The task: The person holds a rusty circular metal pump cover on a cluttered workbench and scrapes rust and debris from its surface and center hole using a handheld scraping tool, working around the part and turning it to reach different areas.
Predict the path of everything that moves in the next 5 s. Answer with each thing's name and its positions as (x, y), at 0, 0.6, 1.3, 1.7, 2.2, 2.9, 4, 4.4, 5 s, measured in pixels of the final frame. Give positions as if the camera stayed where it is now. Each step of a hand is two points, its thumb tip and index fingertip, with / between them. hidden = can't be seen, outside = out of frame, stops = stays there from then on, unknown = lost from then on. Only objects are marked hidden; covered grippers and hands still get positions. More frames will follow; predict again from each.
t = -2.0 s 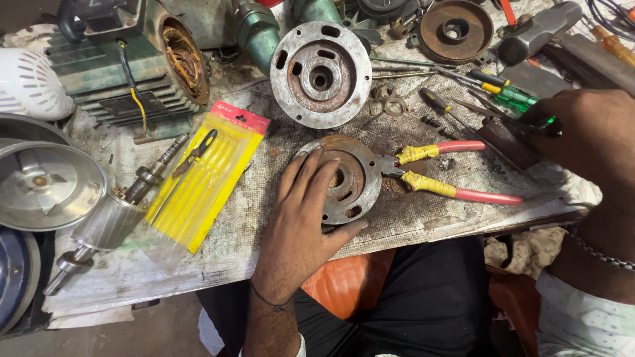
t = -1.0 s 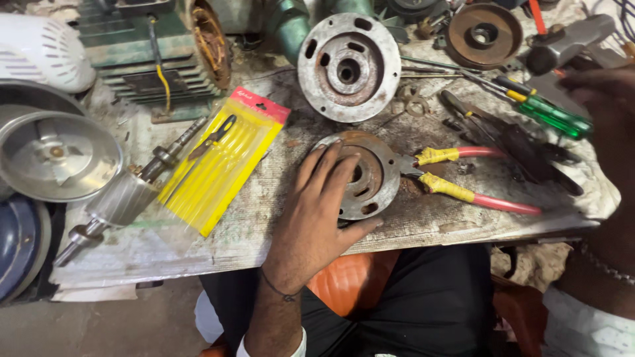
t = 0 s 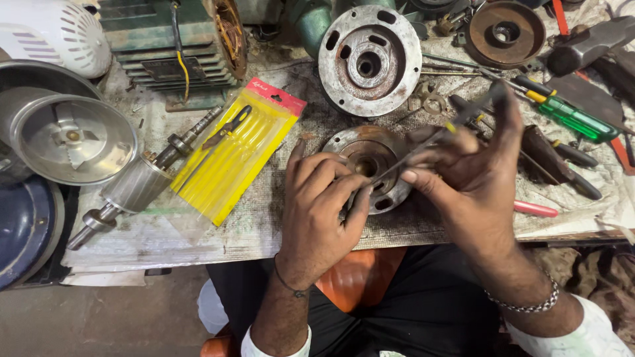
needle file with black and yellow handle: (443, 132) (427, 163) (430, 176) (465, 180) (426, 202) (433, 205) (445, 199) (448, 202) (437, 207)
left hand: (368, 191)/(363, 183) (389, 225)/(344, 124) (393, 225)/(333, 123) (393, 222)/(332, 122) (389, 221)/(330, 130) (388, 223)/(330, 137) (389, 220)/(330, 139) (390, 220)/(332, 140) (386, 220)/(335, 140)
right hand: (410, 173)/(501, 86) (392, 208)/(390, 198) (399, 206)/(394, 195) (406, 200)/(415, 192) (401, 208)/(391, 203) (405, 202)/(397, 202) (403, 200)/(400, 199) (407, 199)/(403, 196) (412, 203)/(398, 199)

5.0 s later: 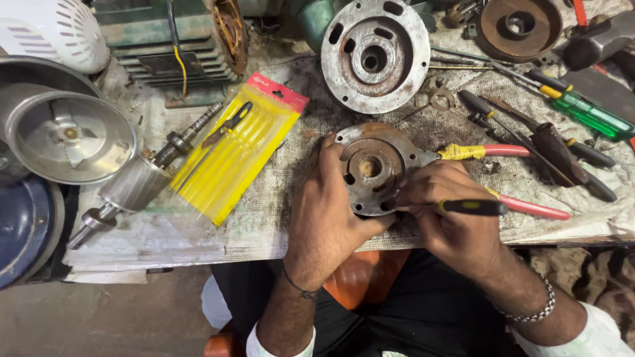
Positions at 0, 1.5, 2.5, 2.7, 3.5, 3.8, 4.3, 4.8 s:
needle file with black and yellow handle: (443, 206) (462, 170) (453, 196) (443, 193) (445, 185) (455, 170) (456, 179) (437, 194)
left hand: (391, 218)/(339, 136) (392, 218)/(330, 125) (390, 217)/(337, 128) (390, 216)/(338, 128) (395, 209)/(336, 135) (397, 210)/(334, 135) (397, 209)/(340, 137) (394, 209)/(336, 133)
right hand: (418, 201)/(403, 197) (408, 202)/(416, 191) (402, 211)/(408, 199) (402, 204)/(405, 193) (405, 200)/(412, 190) (405, 197)/(414, 185) (406, 203)/(411, 195) (406, 201)/(406, 195)

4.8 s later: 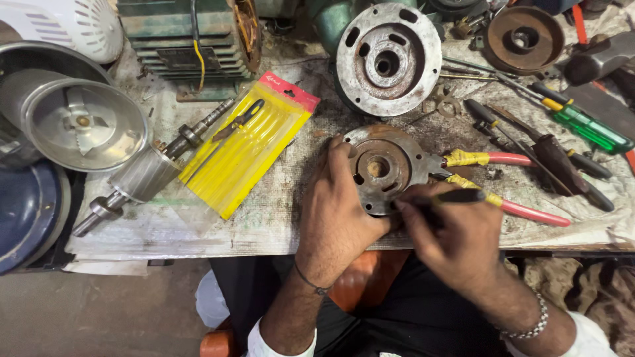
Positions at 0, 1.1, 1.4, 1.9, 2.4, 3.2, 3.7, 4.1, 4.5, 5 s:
needle file with black and yellow handle: (439, 199) (484, 170) (470, 169) (451, 196) (532, 180) (443, 205) (443, 214) (428, 204) (432, 200) (436, 206)
right hand: (408, 205)/(408, 199) (423, 200)/(430, 191) (415, 199)/(425, 182) (410, 206)/(413, 200) (447, 192)/(461, 184) (416, 203)/(410, 201) (420, 206)/(408, 196) (418, 205)/(408, 198) (417, 209)/(407, 199) (418, 200)/(409, 194)

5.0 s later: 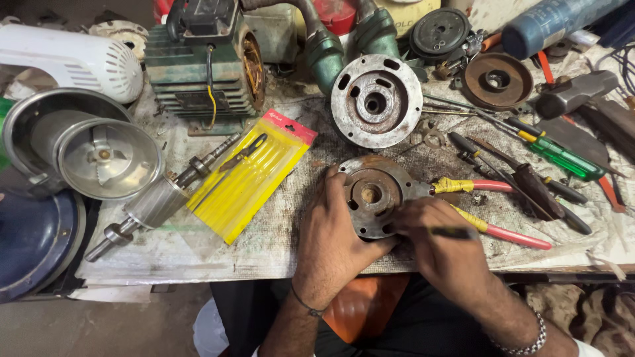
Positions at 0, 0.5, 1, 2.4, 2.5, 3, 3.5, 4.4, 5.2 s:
needle file with black and yellow handle: (431, 231) (437, 237) (436, 207) (423, 217) (438, 228) (425, 223) (426, 227) (411, 230) (406, 226)
left hand: (393, 242)/(337, 168) (395, 241)/(338, 169) (394, 243)/(347, 173) stops
right hand: (413, 225)/(404, 220) (418, 229)/(402, 223) (411, 227)/(406, 216) (411, 229)/(401, 220) (409, 225)/(402, 218) (409, 229)/(401, 224) (407, 226)/(399, 220) (403, 229)/(397, 225) (399, 234)/(392, 230)

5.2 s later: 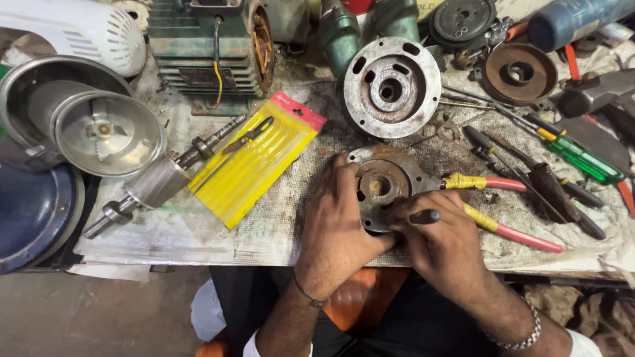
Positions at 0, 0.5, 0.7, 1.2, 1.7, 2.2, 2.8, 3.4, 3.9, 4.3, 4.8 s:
needle file with black and yellow handle: (410, 220) (416, 227) (414, 217) (472, 208) (436, 235) (432, 232) (437, 217) (440, 216) (423, 212) (425, 214) (444, 227)
right hand: (403, 228)/(395, 223) (409, 226)/(398, 219) (403, 226)/(395, 220) (418, 218)/(424, 212) (409, 225)/(404, 223) (411, 226)/(403, 222) (405, 226)/(405, 216) (405, 227)/(404, 220) (403, 231)/(401, 224) (408, 233)/(404, 229) (417, 236)/(410, 230)

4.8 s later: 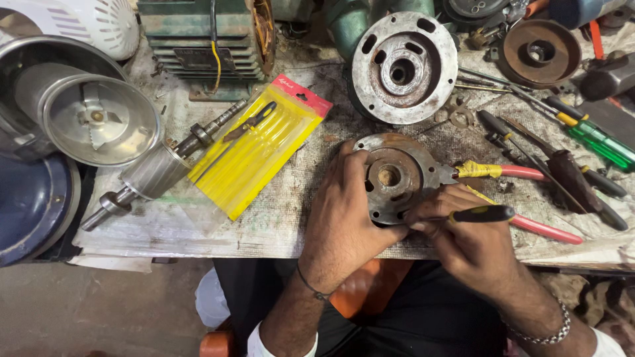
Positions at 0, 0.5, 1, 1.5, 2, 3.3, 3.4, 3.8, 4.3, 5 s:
rusty circular metal pump cover: (389, 178) (387, 178) (388, 179) (387, 179) (387, 178) (363, 176) (357, 168) (350, 162) (352, 160) (372, 166)
needle file with black and yellow handle: (452, 216) (466, 208) (476, 208) (446, 206) (468, 209) (573, 207) (569, 207) (532, 214) (526, 225) (533, 230)
left hand: (402, 231)/(363, 151) (405, 227)/(363, 147) (406, 231)/(362, 149) (405, 228)/(361, 149) (405, 229)/(362, 149) (383, 225)/(347, 154) (368, 219)/(356, 162) (341, 174)/(303, 109) (335, 149)/(334, 148) (392, 172)/(379, 153)
right hand: (424, 225)/(417, 219) (424, 218)/(424, 213) (427, 220)/(429, 217) (422, 222)/(418, 216) (428, 213)/(426, 207) (485, 205)/(495, 198) (482, 202)/(490, 196) (457, 197)/(461, 195) (464, 200)/(458, 190) (480, 196)/(481, 187)

